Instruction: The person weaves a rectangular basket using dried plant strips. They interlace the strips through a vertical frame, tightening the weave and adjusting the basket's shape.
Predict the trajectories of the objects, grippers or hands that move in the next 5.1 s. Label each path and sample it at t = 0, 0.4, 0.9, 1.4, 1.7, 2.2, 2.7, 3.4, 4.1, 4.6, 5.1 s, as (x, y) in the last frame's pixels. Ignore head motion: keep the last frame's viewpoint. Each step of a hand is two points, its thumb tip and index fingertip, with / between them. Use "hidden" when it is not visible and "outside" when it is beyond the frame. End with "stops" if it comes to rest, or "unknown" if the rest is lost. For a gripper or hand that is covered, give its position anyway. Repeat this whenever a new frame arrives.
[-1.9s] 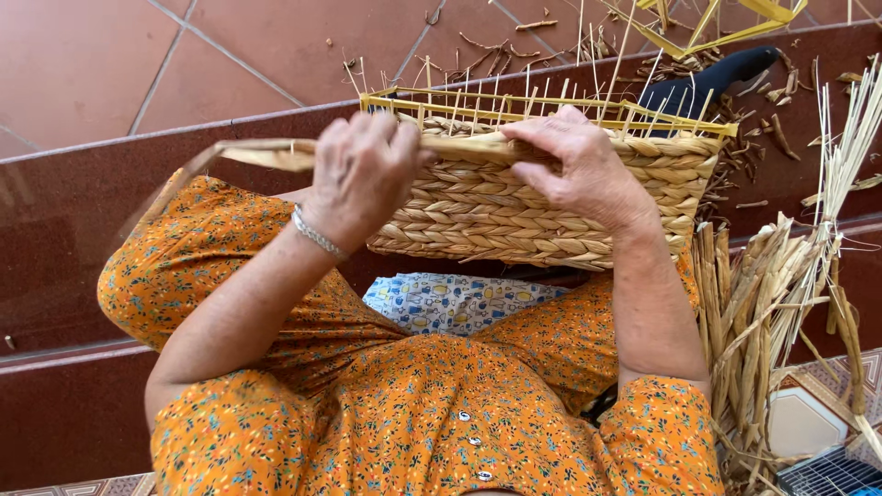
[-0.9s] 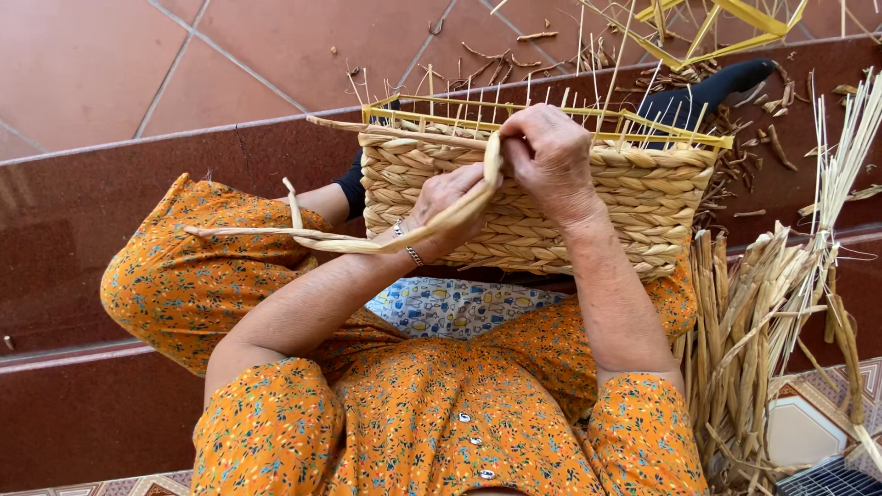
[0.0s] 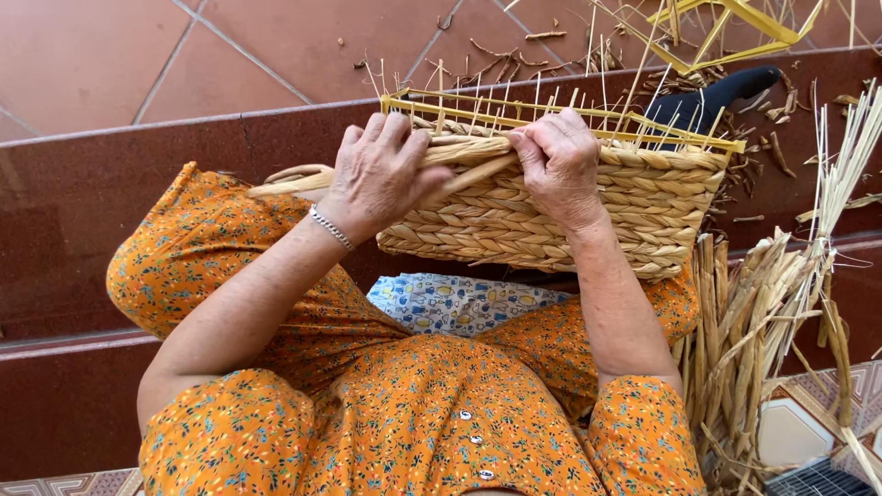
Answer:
long dried plant strip: (331, 179) (341, 200) (269, 110) (313, 149) (287, 104) (276, 37) (271, 94) (321, 179) (289, 165) (324, 200) (308, 190)
medium dried plant strip: (365, 179) (375, 193) (409, 184) (320, 132) (353, 136) (367, 210) (341, 206) (347, 208) (348, 220) (349, 228) (414, 200)
short dried plant strip: (462, 179) (462, 186) (409, 129) (399, 155) (394, 170) (434, 239) (444, 226) (460, 177) (449, 94) (411, 134) hidden
left hand: (441, 175)/(419, 146) (430, 180)/(426, 180) (353, 134)/(330, 105) (429, 147)/(417, 135) (478, 151)/(484, 132) (483, 178)/(482, 176) (430, 127)/(421, 132) (434, 185)/(427, 184) (468, 150)/(460, 147) (473, 184)/(479, 175) (438, 126)/(435, 119)
right hand: (510, 133)/(519, 140) (512, 126)/(525, 138) (512, 116)/(536, 109) (509, 160)/(498, 127) (515, 142)/(508, 129) (500, 132)/(494, 125) (490, 137)/(498, 134) (487, 140)/(471, 132) (489, 153)/(489, 144) (477, 140)/(479, 136) (472, 144)/(476, 132)

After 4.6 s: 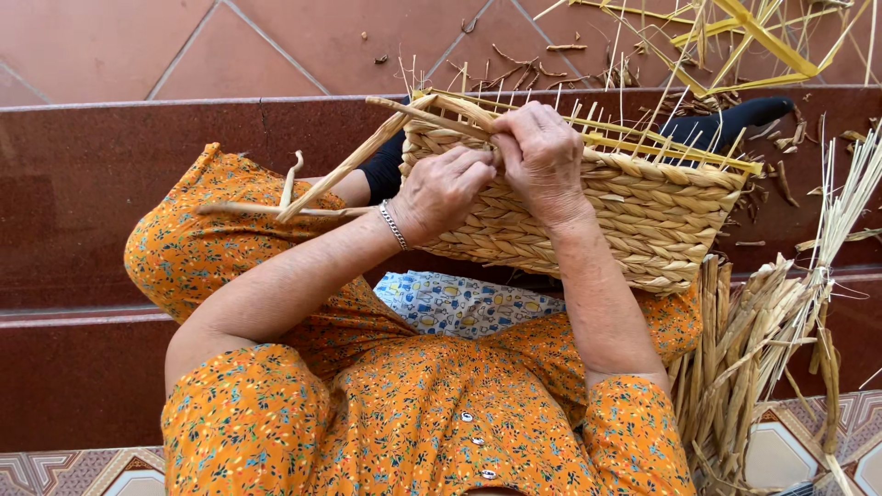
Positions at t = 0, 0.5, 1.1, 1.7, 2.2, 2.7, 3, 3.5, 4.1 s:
long dried plant strip: (331, 179) (315, 167) (313, 162) (304, 156) (199, 45) (279, 175) (262, 105) (310, 176) (310, 124)
medium dried plant strip: (356, 211) (426, 186) (375, 203) (350, 190) (341, 105) (353, 195) (396, 178) (320, 143) (322, 164)
short dried plant strip: (427, 117) hidden hidden hidden hidden (459, 215) (452, 210) (459, 206) hidden
left hand: (488, 175)/(495, 166) (457, 111)/(455, 103) (399, 146)/(385, 150) (413, 200)/(413, 181) (463, 149)/(461, 132) (480, 176)/(466, 172) (419, 137)/(396, 104) (309, 161)/(290, 111) (427, 152)/(426, 136)
right hand: (496, 129)/(499, 125) (491, 133)/(497, 120) (493, 116)/(508, 130) (481, 129)/(469, 110) (490, 145)/(486, 135) (477, 132)/(474, 131) (467, 143)/(469, 137) (477, 120)/(485, 111) (463, 166)/(449, 136)

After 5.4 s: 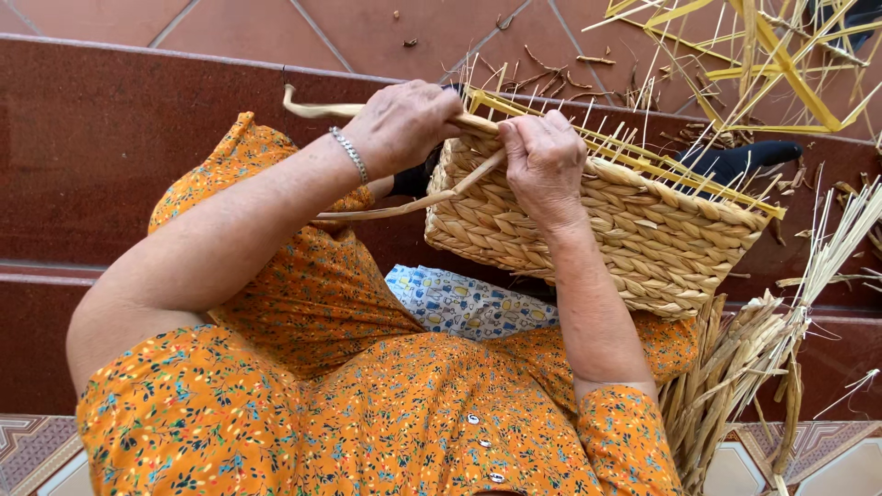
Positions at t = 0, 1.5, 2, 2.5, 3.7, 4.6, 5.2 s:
rectangular woven basket: (595, 211) (580, 174) (558, 163) (525, 143) (572, 194) (586, 213) (589, 215)
long dried plant strip: (393, 211) (363, 53) (483, 98) (485, 51) (356, 111) (428, 131) (336, 60)
medium dried plant strip: (365, 112) (500, 43) hidden hidden (406, 44) (378, 82) (383, 84)
left hand: (457, 130)/(451, 105) (474, 117)/(489, 88) unknown
right hand: (500, 118)/(509, 127) (469, 124)/(494, 117) (476, 102)/(495, 105) (460, 70)/(468, 66) (479, 99)/(476, 81) (480, 96)/(484, 80) (488, 96)/(482, 85)

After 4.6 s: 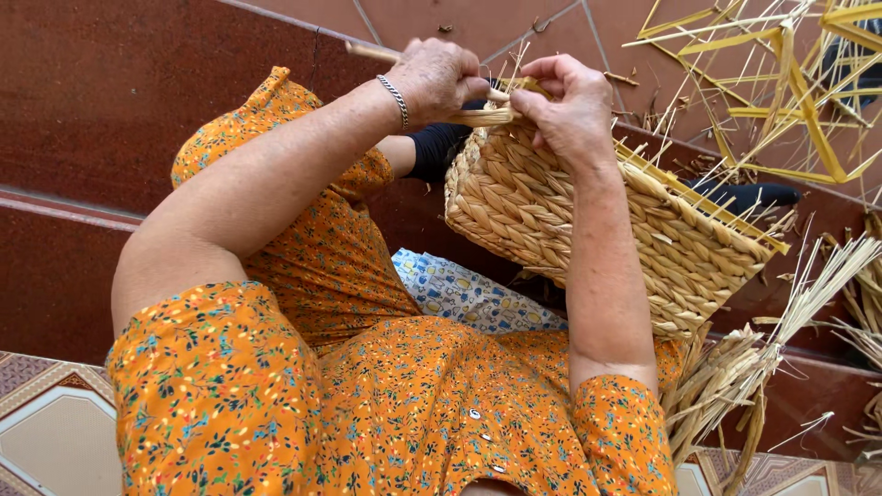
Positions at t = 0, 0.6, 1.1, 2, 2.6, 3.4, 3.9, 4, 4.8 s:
rectangular woven basket: (606, 214) (608, 215) (609, 215) (590, 243) (603, 272) (614, 273) (611, 263) (609, 263) (619, 274)
long dried plant strip: (462, 118) (384, 38) (458, 33) (764, 193) (666, 226) (699, 187) (606, 267) (611, 268) (627, 288)
medium dried plant strip: (420, 65) (425, 68) (488, 100) (672, 323) (668, 398) (683, 441) (663, 423) (665, 421) (813, 377)
left hand: (486, 85)/(469, 76) (490, 114)/(484, 105) (478, 70)/(504, 47) (508, 239)/(518, 159) (543, 266)/(547, 224) (651, 387)/(697, 398) (594, 315)/(628, 313) (603, 327)/(649, 323) (708, 358)/(713, 349)
right hand: (517, 89)/(524, 75) (525, 91)/(520, 79) (513, 91)/(527, 76) (729, 329)/(747, 316) (704, 366)/(718, 378) (704, 365)/(715, 371) (709, 362)/(711, 374) (712, 363)/(723, 379) (714, 380)/(732, 381)

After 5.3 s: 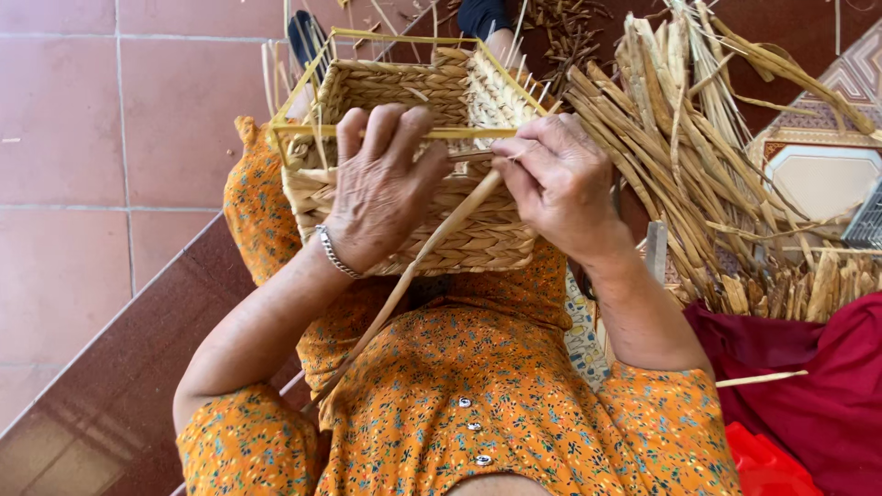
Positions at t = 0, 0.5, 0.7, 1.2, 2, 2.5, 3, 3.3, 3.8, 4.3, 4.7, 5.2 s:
rectangular woven basket: (413, 163) (425, 146) (422, 153) (424, 141) (408, 165) (408, 165) (382, 166) (373, 160) (378, 160) (384, 160) stops
long dried plant strip: (404, 282) (436, 258) (436, 258) (436, 258) (436, 258) (436, 258) (377, 276) (367, 293) (367, 293) (329, 272) (471, 109) (545, 82)
medium dried plant strip: (462, 156) (485, 144) (483, 149) (488, 137) (335, 163) stops
pale dried plant strip with curled tip: hidden hidden hidden hidden (666, 184) (499, 225) (39, 298) (195, 172) (274, 186) (278, 221) (287, 228) (273, 250)
left hand: (448, 166)/(443, 148) (441, 151)/(435, 145) (437, 155)/(433, 148) (441, 151)/(439, 139) (535, 217)/(545, 196) (352, 181)/(410, 194) (16, 170)/outside (416, 192)/(407, 177) (441, 188)/(447, 165) (374, 227)/(384, 195) (422, 167)/(418, 143) (434, 196)/(424, 197)
right hand: (496, 155)/(501, 143) (646, 111)/(643, 112) (639, 129)/(643, 125) (617, 133)/(627, 134) (640, 190)/(651, 190) (596, 234)/(594, 216) (460, 162)/(470, 148) (459, 183)/(465, 180) (470, 146)/(482, 143) (468, 150)/(453, 145) (453, 186)/(459, 176) (454, 198)/(463, 187)

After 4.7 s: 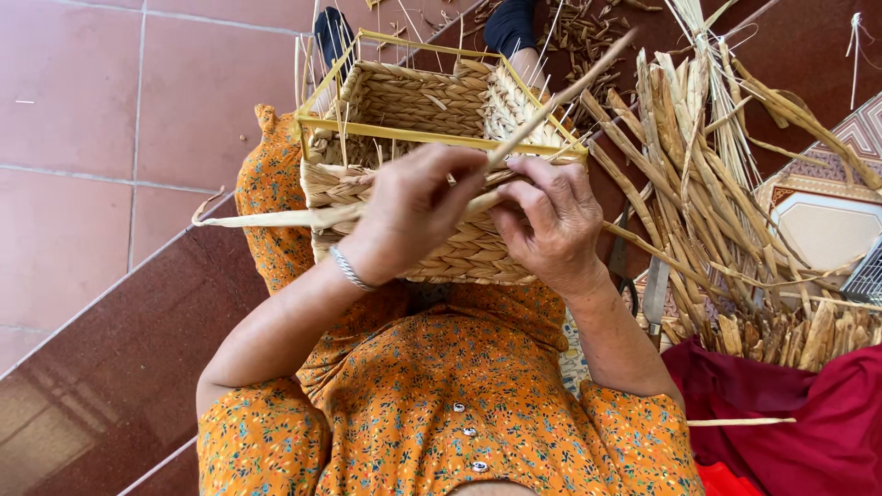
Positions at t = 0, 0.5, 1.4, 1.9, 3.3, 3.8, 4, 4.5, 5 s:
rectangular woven basket: (430, 163) (430, 166) (435, 182) (442, 184) (446, 179) (453, 163) stops
long dried plant strip: (531, 124) (602, 108) (474, 148) (439, 125) (374, 126) (473, 203) (474, 205) (625, 256) (611, 234)
pale dried plant strip with curled tip: (331, 216) (313, 236) (350, 252) (350, 252) (350, 252) (350, 252) (350, 252) (350, 252) (367, 212)
left hand: (476, 174)/(476, 150) (478, 204)/(468, 204) (461, 136)/(433, 120) (404, 84)/(438, 54) (438, 145)/(416, 141) (480, 212)/(468, 185) (496, 223)/(486, 203) (488, 318)/(520, 266) (459, 175)/(454, 164)
right hand: (497, 197)/(508, 188) (496, 209)/(508, 199) (533, 206)/(550, 204) (593, 178)/(616, 154) (584, 176)/(604, 167) (572, 213)/(575, 205) (526, 246)/(511, 244) (569, 192)/(557, 186) (559, 179)/(586, 200)

